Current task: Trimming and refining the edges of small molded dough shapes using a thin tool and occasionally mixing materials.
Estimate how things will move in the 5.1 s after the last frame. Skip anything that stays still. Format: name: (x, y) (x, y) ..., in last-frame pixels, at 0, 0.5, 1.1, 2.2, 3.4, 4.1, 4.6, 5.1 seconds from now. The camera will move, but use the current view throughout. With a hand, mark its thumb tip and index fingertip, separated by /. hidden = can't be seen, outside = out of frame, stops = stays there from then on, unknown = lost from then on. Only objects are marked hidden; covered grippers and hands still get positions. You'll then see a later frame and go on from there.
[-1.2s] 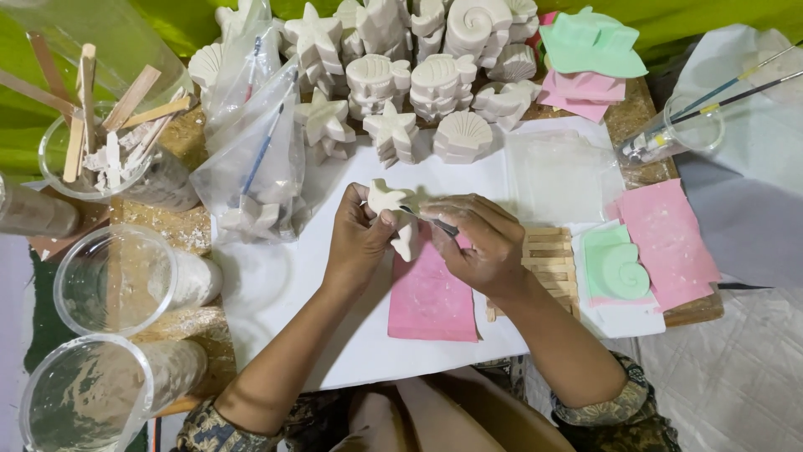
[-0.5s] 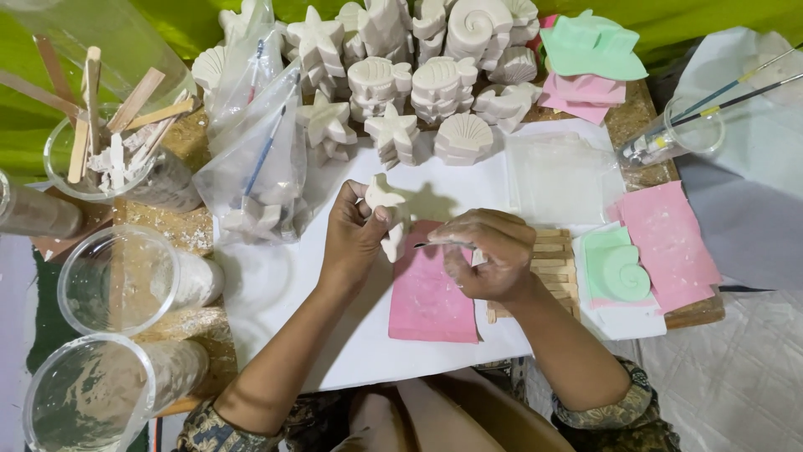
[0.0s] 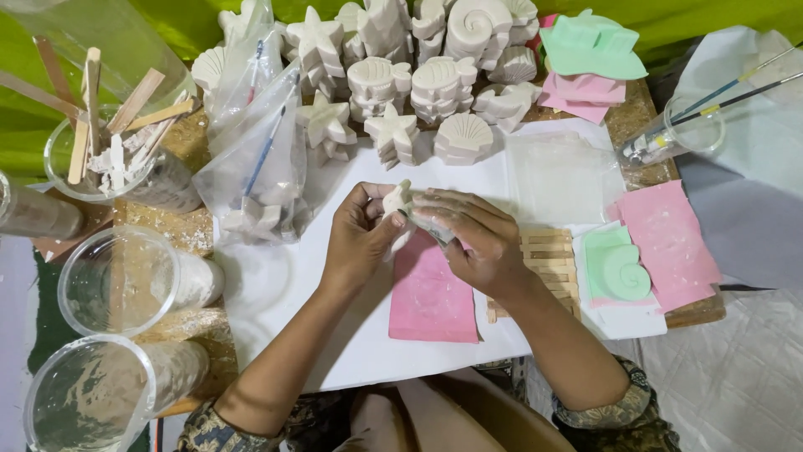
white molded dolphin-like figure: (398, 202) (400, 208) (418, 215) (405, 202) (429, 220) stops
small gray sandpaper piece: (432, 225) (469, 210) (465, 184) (467, 205) (449, 215) (455, 217) (458, 206) (456, 209)
left hand: (412, 210)/(401, 196) (412, 212)/(399, 195) (437, 235)/(390, 184) (423, 223)/(373, 177) (428, 233)/(409, 198) (423, 229)/(415, 196) stops
right hand: (432, 215)/(420, 214) (477, 207)/(464, 205) (445, 205)/(448, 192) (469, 204)/(456, 197) (454, 208)/(439, 211) (462, 207)/(445, 216) (465, 201)/(447, 198) (463, 204)/(446, 198)

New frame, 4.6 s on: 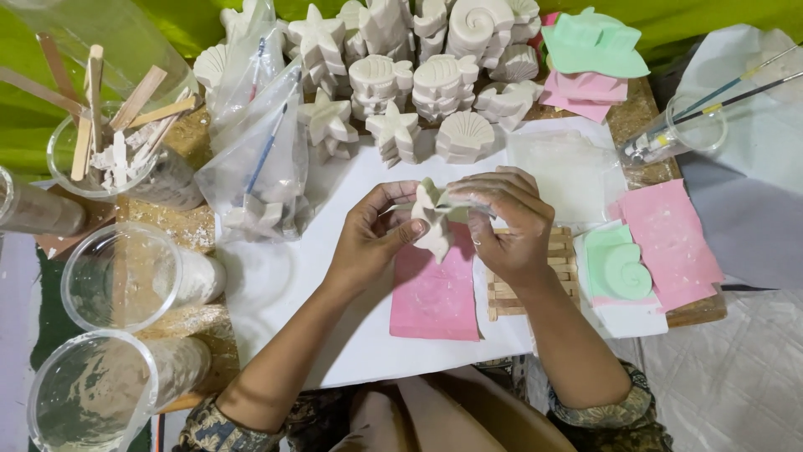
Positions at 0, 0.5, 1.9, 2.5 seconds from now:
white molded dolphin-like figure: (432, 220) (430, 219) (396, 190) (385, 203)
small gray sandpaper piece: (459, 205) (457, 208) (427, 218) (431, 188)
left hand: (420, 225)/(414, 195) (420, 224)/(414, 194) (379, 197)/(375, 176) (404, 218)/(364, 199)
right hand: (466, 200)/(448, 196) (464, 203)/(447, 197) (449, 207)/(415, 206) (444, 198)/(420, 192)

